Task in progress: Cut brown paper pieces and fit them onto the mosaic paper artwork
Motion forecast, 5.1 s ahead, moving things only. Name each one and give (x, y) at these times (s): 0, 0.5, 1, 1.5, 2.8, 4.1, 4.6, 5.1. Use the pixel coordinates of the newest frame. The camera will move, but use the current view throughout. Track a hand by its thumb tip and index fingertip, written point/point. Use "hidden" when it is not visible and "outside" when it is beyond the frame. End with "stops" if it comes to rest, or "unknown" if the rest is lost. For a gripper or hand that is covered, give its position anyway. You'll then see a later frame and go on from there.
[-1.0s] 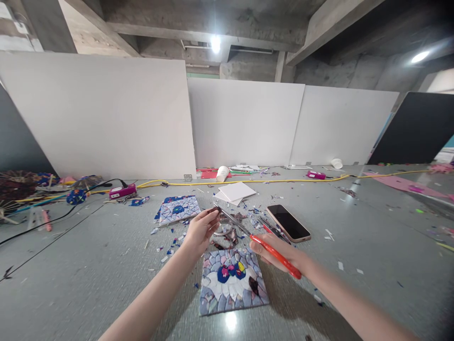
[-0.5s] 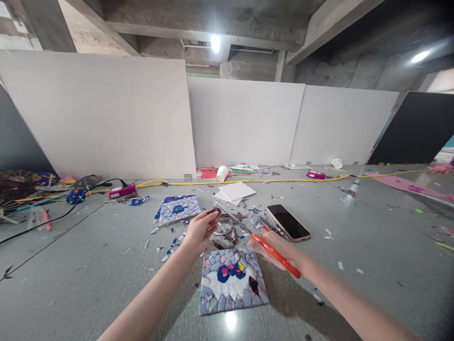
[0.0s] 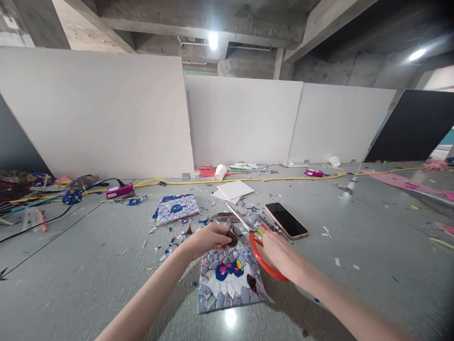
scissors with red and yellow handles: (254, 239) (258, 231) (262, 227) (258, 231) (258, 238) (263, 227) stops
small brown paper piece: (232, 239) (236, 243) (241, 240) (221, 213) (221, 212) (241, 244) (245, 246) (225, 218)
left hand: (235, 242)/(237, 243) (239, 246)/(239, 247) (245, 240)/(245, 243) (227, 213)/(226, 216) (223, 213)/(223, 214) (245, 243)/(241, 249) (250, 243)/(247, 252) (229, 214)/(229, 219)
right hand: (252, 239)/(262, 254) (246, 234)/(250, 240) (247, 234)/(253, 234) (245, 238)/(262, 246) (247, 239)/(257, 256) (249, 235)/(255, 241) (249, 237)/(253, 238) (255, 238)/(267, 246)

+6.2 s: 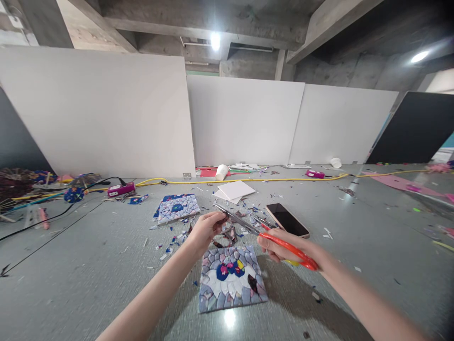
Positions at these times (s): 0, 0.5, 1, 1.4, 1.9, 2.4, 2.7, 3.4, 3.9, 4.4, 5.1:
scissors with red and yellow handles: (265, 238) (264, 238) (264, 238) (264, 238) (265, 238) (268, 232) (256, 224) (239, 221) (245, 222) stops
small brown paper piece: (224, 217) (222, 216) (222, 217) (221, 217) (221, 216) (219, 217) (224, 220) (223, 244) (238, 251) (252, 258) (253, 266)
left hand: (227, 214)/(227, 218) (226, 213)/(226, 219) (226, 214)/(225, 219) (225, 214)/(225, 219) (225, 213)/(223, 219) (224, 215)/(224, 219) (230, 221)/(227, 220) (232, 238)/(225, 245) (241, 249)/(236, 256) (236, 269)/(244, 265) (241, 281)/(252, 269)
right hand: (256, 239)/(271, 260) (257, 246)/(268, 260) (256, 241)/(259, 260) (257, 240)/(264, 261) (257, 241)/(268, 259) (256, 231)/(272, 250) (251, 224)/(258, 234) (236, 213)/(238, 212) (242, 248)/(240, 250) (255, 255)/(255, 262) (255, 266)/(255, 267)

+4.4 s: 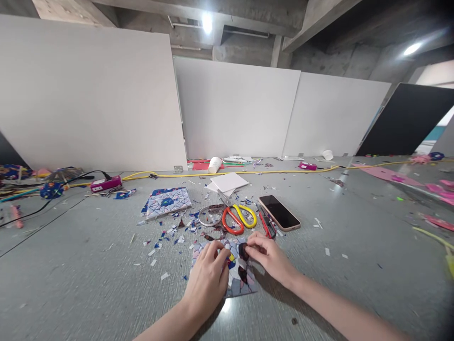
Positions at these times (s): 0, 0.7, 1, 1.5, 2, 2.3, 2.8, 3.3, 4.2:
small brown paper piece: (243, 251) (244, 258) stops
left hand: (226, 262)/(234, 258) (231, 274)/(243, 262) (239, 284)/(249, 277) (242, 287)/(252, 280) (231, 279)/(248, 269) (235, 280)/(247, 275) (236, 280)/(248, 274) (237, 281)/(246, 274) (233, 283)/(246, 276)
right hand: (246, 248)/(246, 254) (246, 259)/(246, 259) (245, 258)/(244, 256) (246, 255)/(242, 253) (246, 264)/(240, 260) (247, 263)/(240, 259) (249, 255)/(242, 259) (249, 261)/(241, 261) (248, 262)/(238, 259)

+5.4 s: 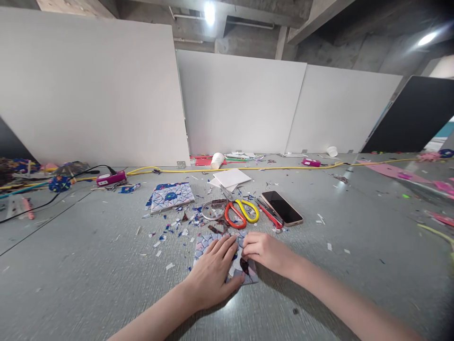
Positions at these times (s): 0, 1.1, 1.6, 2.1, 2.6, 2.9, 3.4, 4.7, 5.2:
small brown paper piece: hidden (253, 235) (253, 235) (253, 235) (253, 235) (253, 235) (253, 238) (236, 247) (244, 240)
right hand: (244, 255)/(244, 261) (244, 257)/(247, 260) (245, 257)/(249, 260) (244, 258)/(250, 263) (250, 241)/(247, 245) (266, 225)/(265, 230) (257, 231)/(252, 231) (241, 243)/(238, 248) (245, 238)/(246, 243)

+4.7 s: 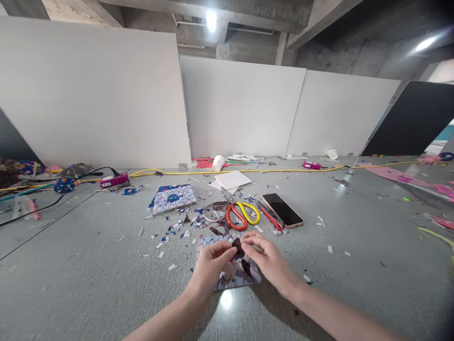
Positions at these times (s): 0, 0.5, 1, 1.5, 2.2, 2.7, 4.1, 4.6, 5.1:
small brown paper piece: (238, 247) (246, 241) (243, 254) (244, 253) (244, 253) (244, 253) (245, 257) stops
left hand: (238, 248)/(237, 250) (233, 253)/(237, 245) (230, 255)/(236, 248) (234, 261)/(245, 256) (232, 267)/(249, 265) (235, 268)/(249, 265) (234, 267)/(241, 269) (240, 269)/(250, 244) (245, 285)/(254, 249)
right hand: (242, 244)/(240, 249) (247, 240)/(247, 244) (245, 253)/(248, 258) (247, 250)/(249, 255) (247, 251)/(248, 256) (247, 251)/(247, 256) (254, 254)/(238, 252) (261, 244)/(246, 238) (260, 243)/(247, 241)

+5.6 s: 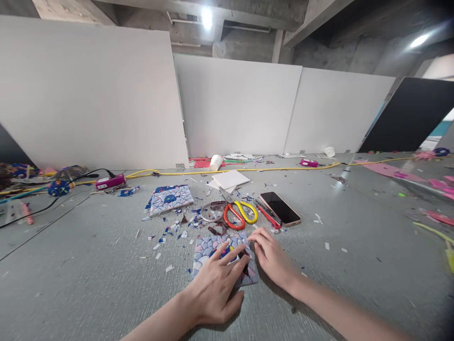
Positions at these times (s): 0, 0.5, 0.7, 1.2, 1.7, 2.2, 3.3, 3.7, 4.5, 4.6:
scissors with red and yellow handles: (237, 211) (237, 211) (237, 211) (237, 211) (237, 211) (237, 211) (237, 211) (245, 213) (241, 193) (251, 190)
small brown paper piece: (243, 256) (243, 256) (244, 253) (250, 241) (232, 239) (225, 244) (225, 245) (221, 234) (216, 232) (215, 231)
mosaic paper artwork: (225, 260) (222, 266) (225, 259) (240, 223) (229, 221) (227, 224) (227, 224) (221, 217) (219, 217) (217, 215)
left hand: (242, 296)/(257, 261) (211, 250)/(200, 247) (215, 246)/(205, 230) (206, 216)/(201, 208) (223, 231)/(216, 222) (228, 242)/(221, 229) (229, 245)/(223, 232) (222, 237)/(214, 221) (216, 237)/(209, 217) (216, 235)/(207, 217)
right hand: (258, 243)/(245, 243) (254, 247)/(241, 238) (253, 245)/(246, 233) (253, 228)/(259, 219) (246, 236)/(243, 234) (238, 249)/(237, 247) (237, 249)/(236, 249) (249, 213)/(248, 214) (241, 197)/(246, 197) (248, 195)/(251, 196)

